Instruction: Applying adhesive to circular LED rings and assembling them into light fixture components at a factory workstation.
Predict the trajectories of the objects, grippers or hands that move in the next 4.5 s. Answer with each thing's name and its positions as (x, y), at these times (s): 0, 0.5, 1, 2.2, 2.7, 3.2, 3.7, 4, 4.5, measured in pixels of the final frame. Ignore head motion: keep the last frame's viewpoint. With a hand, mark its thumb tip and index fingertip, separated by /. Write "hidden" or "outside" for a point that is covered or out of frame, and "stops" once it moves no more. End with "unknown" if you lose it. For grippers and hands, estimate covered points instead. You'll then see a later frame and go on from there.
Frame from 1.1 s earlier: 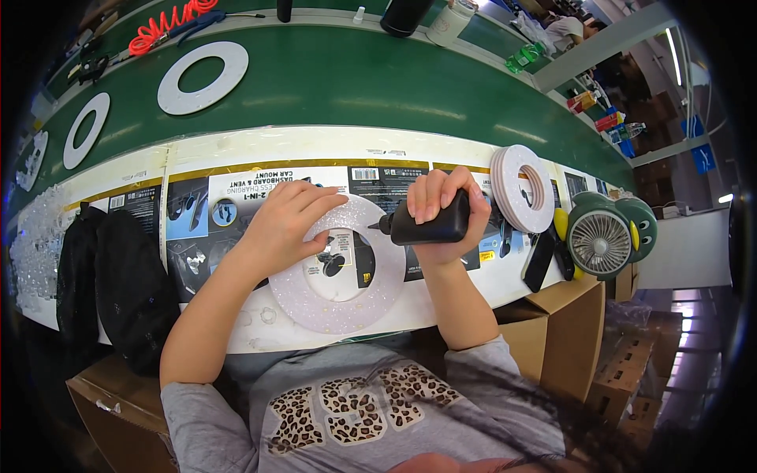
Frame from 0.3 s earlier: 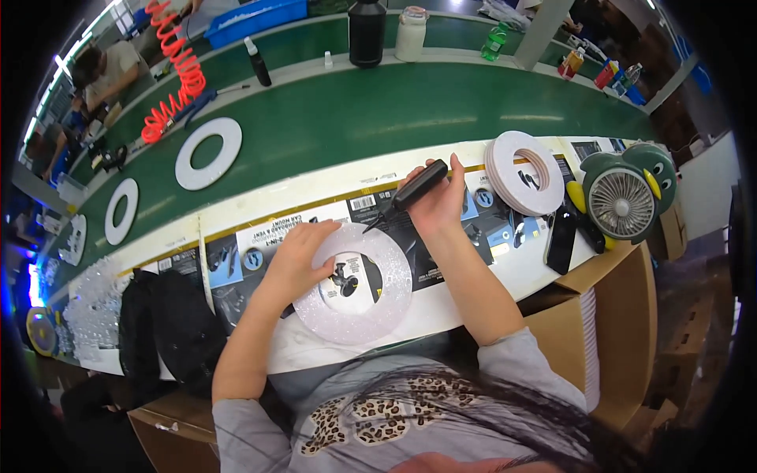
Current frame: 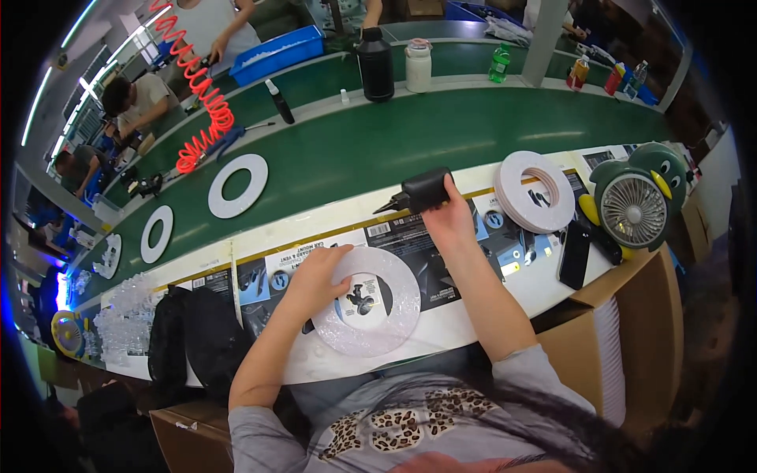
white glittery LED ring: (365, 302) (346, 164) (335, 151) stops
black glue bottle with nozzle: (422, 193) (441, 169) (437, 169) (443, 159) (442, 165) (448, 166) (445, 167) stops
left hand: (349, 280)/(349, 249) (320, 164)/(299, 149) (323, 227)/(320, 200) (248, 403)/(236, 397) (239, 409)/(231, 408) (238, 405)/(227, 406) (237, 407)/(237, 410) (238, 416)/(239, 417) (237, 437)/(236, 438)
right hand: (451, 175)/(437, 174) (468, 169)/(452, 169) (457, 173)/(444, 172) (471, 161)/(458, 160) (460, 169)/(446, 167) (466, 171)/(453, 168) unknown

